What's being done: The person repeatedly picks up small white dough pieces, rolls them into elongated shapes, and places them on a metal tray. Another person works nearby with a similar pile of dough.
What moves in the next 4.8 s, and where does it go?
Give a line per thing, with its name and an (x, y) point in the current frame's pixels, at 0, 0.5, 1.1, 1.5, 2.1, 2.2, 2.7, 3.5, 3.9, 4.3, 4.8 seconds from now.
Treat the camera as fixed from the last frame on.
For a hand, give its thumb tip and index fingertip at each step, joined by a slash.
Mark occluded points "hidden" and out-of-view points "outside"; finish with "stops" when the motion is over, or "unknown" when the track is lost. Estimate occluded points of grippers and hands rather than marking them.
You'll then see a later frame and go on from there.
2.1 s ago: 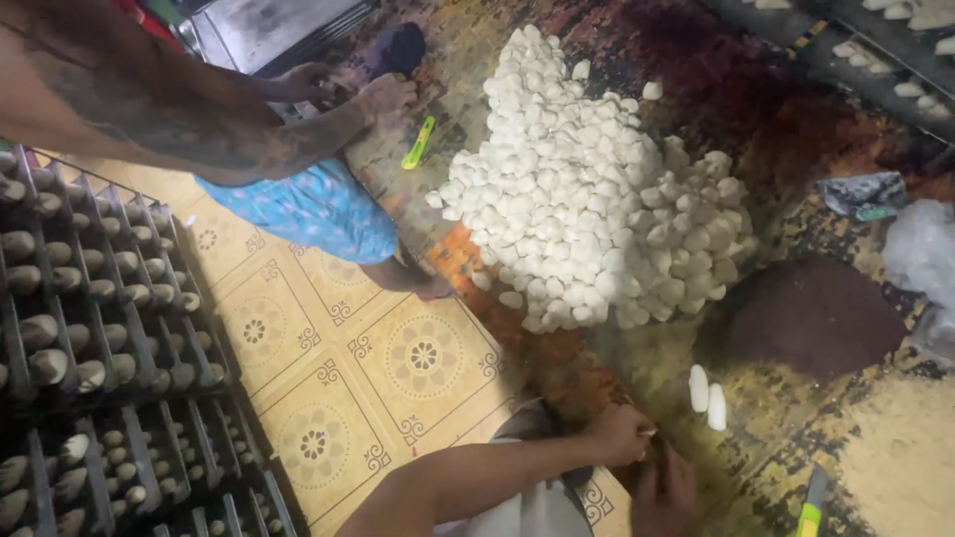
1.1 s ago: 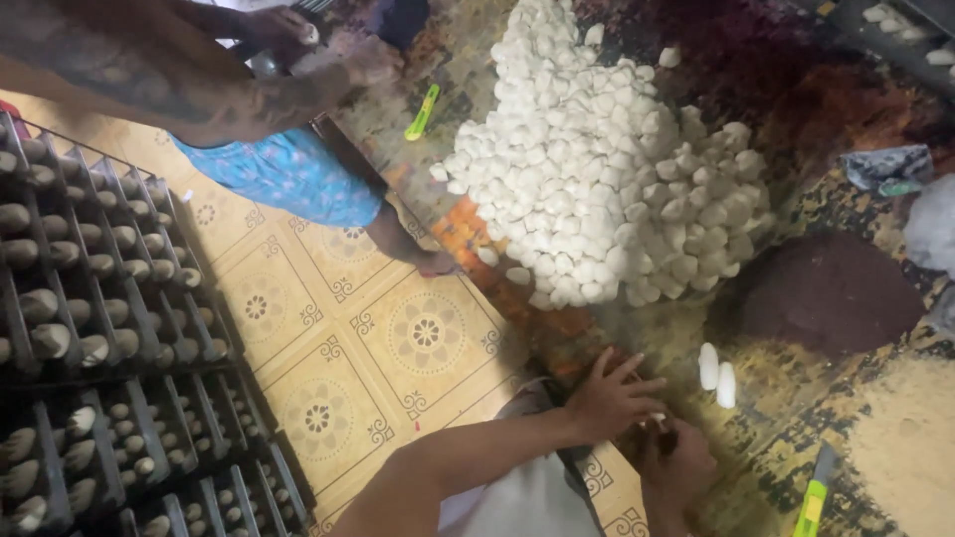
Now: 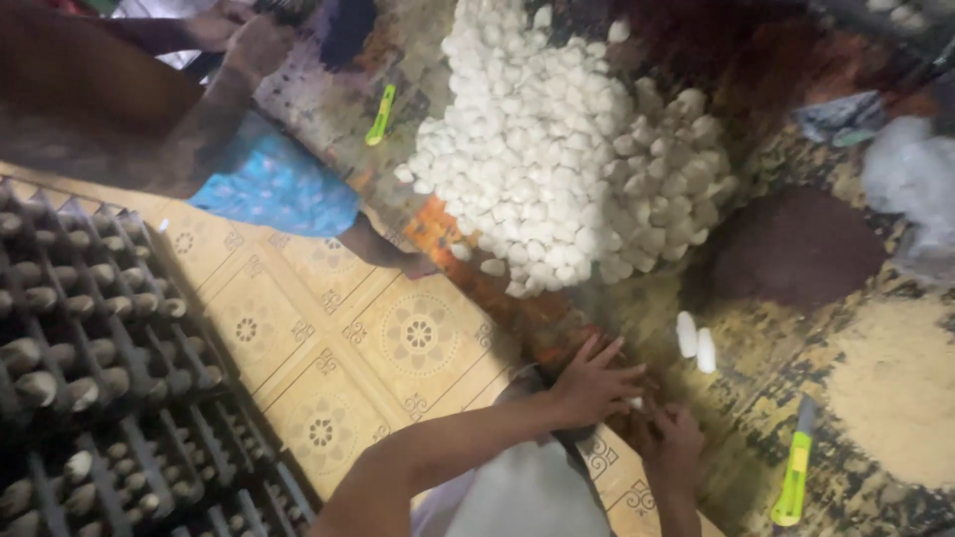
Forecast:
white dough roll: (636, 401) (628, 393) (676, 353) stops
white dough roll: hidden hidden hidden hidden (623, 381) (624, 387) (635, 386) (635, 392) (636, 392) (635, 406) (633, 400)
left hand: (631, 399)/(645, 388) (632, 400)/(644, 384) (684, 250)/(688, 250) (667, 293)/(675, 287) (624, 377)/(626, 367) (632, 379)/(628, 382) (639, 388)/(632, 396) (621, 391)/(641, 378) (629, 392)/(648, 369) (623, 402)/(637, 388) (626, 401)/(634, 385)
right hand: (645, 420)/(649, 389) (639, 410)/(645, 395) (705, 369)/(714, 366) (739, 294)/(752, 280) (729, 330)/(732, 332) (708, 369)/(708, 368) (633, 415)/(628, 392) (635, 396)/(639, 405) (635, 391)/(644, 377) (636, 413)/(640, 409) (639, 412)/(640, 392)

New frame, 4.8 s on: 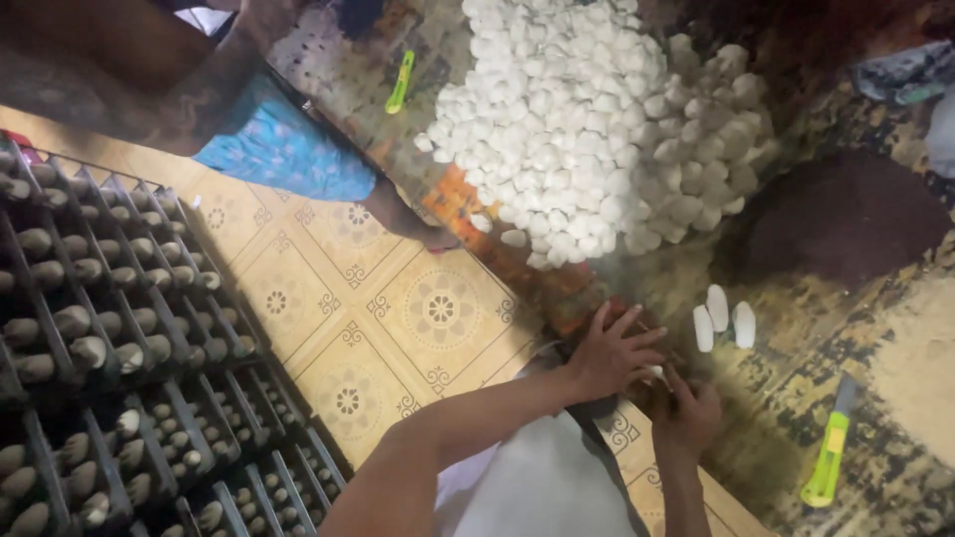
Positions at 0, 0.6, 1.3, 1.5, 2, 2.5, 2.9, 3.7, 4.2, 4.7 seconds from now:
white dough roll: (657, 373) (689, 357) (727, 340) stops
white dough roll: hidden hidden hidden hidden (631, 304) (643, 355) (652, 355) (648, 360) (645, 355) (642, 364)
left hand: (649, 373)/(658, 357) (642, 379)/(652, 370) (690, 313)/(710, 295) (687, 223)/(702, 217) (637, 312)/(640, 309) (650, 349)/(642, 353) (652, 361)/(645, 369) (629, 364)/(653, 347) (638, 358)/(647, 343) (651, 359)/(652, 339)
right hand: (662, 385)/(664, 364) (646, 380)/(653, 367) (731, 348)/(752, 345) (753, 348)/(763, 346) (775, 269)/(780, 269) (749, 319)/(755, 318) (657, 391)/(660, 360) (644, 364)/(651, 365) stops

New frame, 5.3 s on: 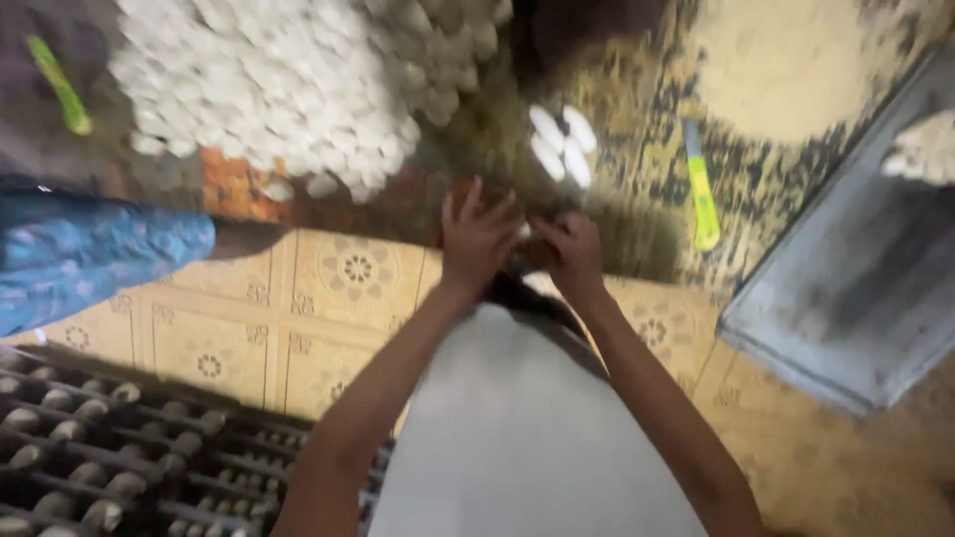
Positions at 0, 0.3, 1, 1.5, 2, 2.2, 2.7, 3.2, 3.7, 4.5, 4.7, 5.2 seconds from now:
white dough roll: (525, 231) (516, 242) (545, 195) stops
white dough roll: hidden hidden hidden hidden (454, 178) (480, 218) (500, 242) (508, 241) (506, 250) (511, 247) (510, 259) (513, 252)
left hand: (528, 245)/(523, 229) (518, 242)/(516, 226) (455, 113)/(457, 107) (456, 132)/(449, 140) (447, 168)/(457, 171) (486, 224)/(486, 204) (506, 248)/(500, 263) (504, 245)/(511, 223) (501, 260)/(506, 231) (503, 254)/(503, 237) (503, 261)/(503, 240) (511, 257)/(506, 241)
right hand: (536, 246)/(534, 235) (524, 249)/(524, 233) (588, 155)/(592, 159) (580, 44)/(583, 43) (609, 90)/(614, 93) (600, 168)/(601, 165) (515, 270)/(505, 242) (515, 249)/(507, 227) (509, 258)/(502, 237) (514, 258)/(527, 250) (527, 261)/(512, 241) (522, 254)/(514, 244)

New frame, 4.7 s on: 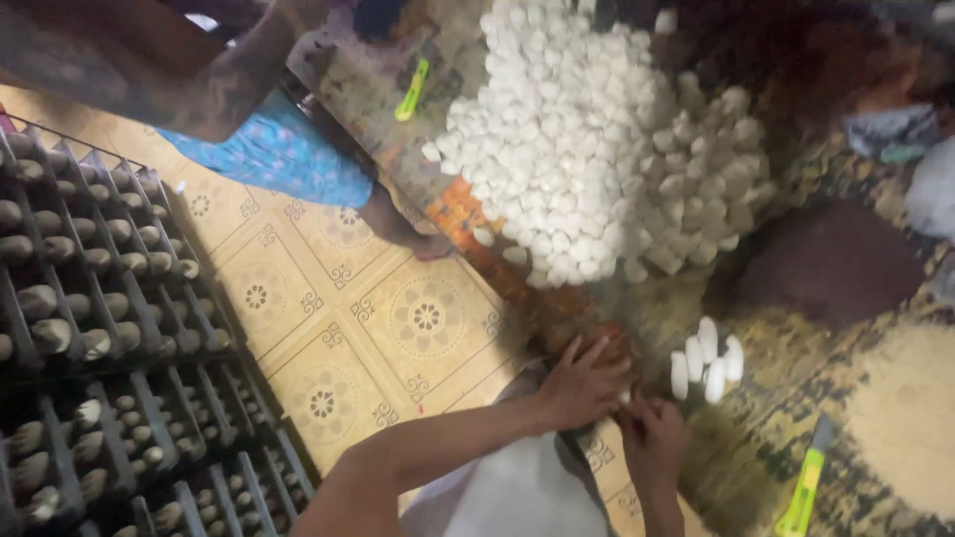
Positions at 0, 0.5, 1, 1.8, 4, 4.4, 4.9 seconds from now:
green-handled knife: (807, 477) (807, 477) (807, 477) (807, 477) (810, 460) (795, 460) (745, 423)
white dough roll: (707, 339) (707, 339) (707, 339) (707, 339) (724, 328) (709, 322) (717, 322)
white dough roll: (624, 397) (634, 394) (626, 401) (711, 382) (712, 399) (699, 393) (704, 394)
left hand: (624, 395)/(634, 379) (633, 396)/(635, 382) (623, 400)/(634, 385) (685, 377)/(704, 361) (730, 380)/(753, 355) (708, 372)/(732, 348) (723, 377)/(746, 356)
right hand: (630, 409)/(632, 385) (635, 400)/(639, 389) (627, 408)/(638, 394) (697, 393)/(718, 400) (772, 487)/(805, 499) (774, 484)/(790, 480) (736, 438)/(749, 432)

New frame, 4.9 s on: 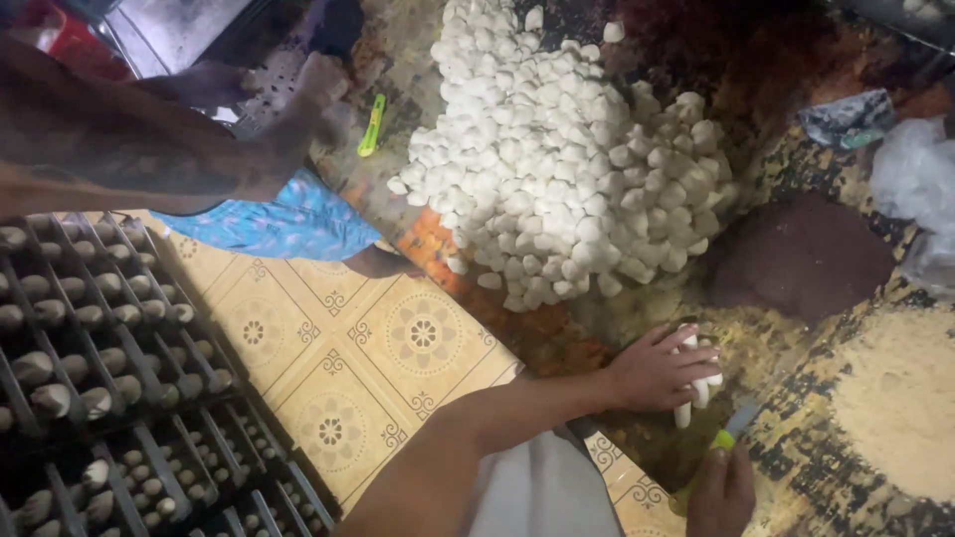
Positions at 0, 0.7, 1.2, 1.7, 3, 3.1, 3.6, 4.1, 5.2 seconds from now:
green-handled knife: (727, 437) (696, 431) (687, 426) (682, 436) (665, 417) (663, 419) (661, 410) (659, 404) (740, 464)
white dough roll: (682, 413) (686, 407) hidden hidden hidden hidden hidden hidden (680, 378)
left hand: (699, 394)/(720, 370) (700, 386)/(728, 366) (697, 401)/(723, 381) (702, 386)/(722, 365) (679, 373)/(697, 354) (673, 377)/(695, 360) (674, 365)/(693, 348) (677, 357)/(694, 342) (685, 356)/(706, 353)
right hand: (718, 454)/(732, 445) (686, 424)/(726, 403) (679, 424)/(707, 391) (675, 420)/(702, 385) (653, 404)/(683, 367) (649, 407)/(674, 374) (652, 401)/(676, 367) (654, 391)/(678, 358) (652, 396)/(713, 367)

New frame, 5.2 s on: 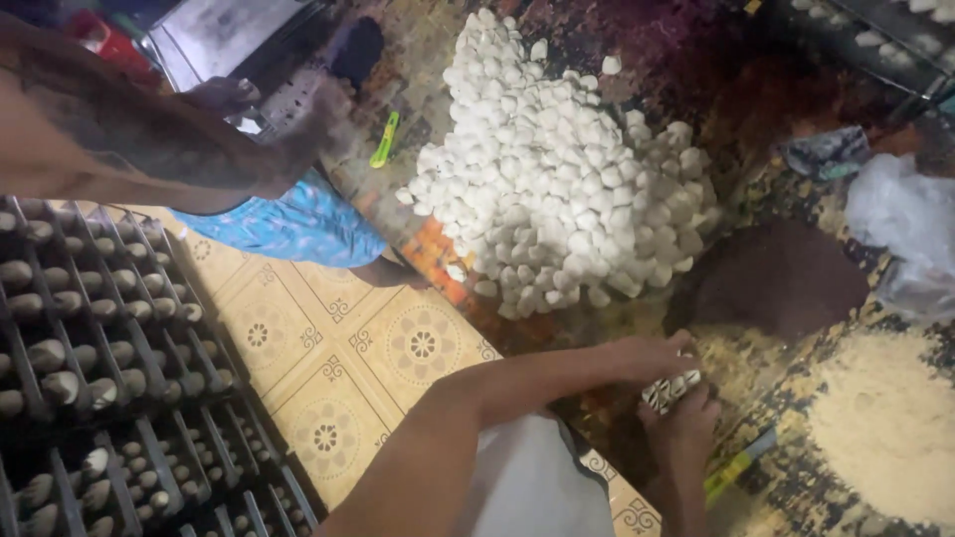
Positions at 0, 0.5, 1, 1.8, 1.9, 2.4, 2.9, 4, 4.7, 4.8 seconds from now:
white dough roll: (670, 391) (755, 445) (885, 405) outside outside outside hidden hidden hidden hidden
small white dough piece: hidden hidden hidden hidden hidden hidden hidden (622, 347) (655, 395) (654, 397)
left hand: (674, 369)/(694, 367) (752, 447)/(751, 442) (856, 444)/(925, 447) outside outside outside (713, 264)/(729, 246) (622, 347)/(619, 346) (648, 391)/(646, 397) (651, 388)/(656, 383)
right hand: (642, 406)/(701, 381) (717, 455)/(786, 489) outside outside outside outside (711, 481)/(757, 474) (680, 330)/(684, 339) (643, 421)/(646, 410) (673, 418)/(673, 406)

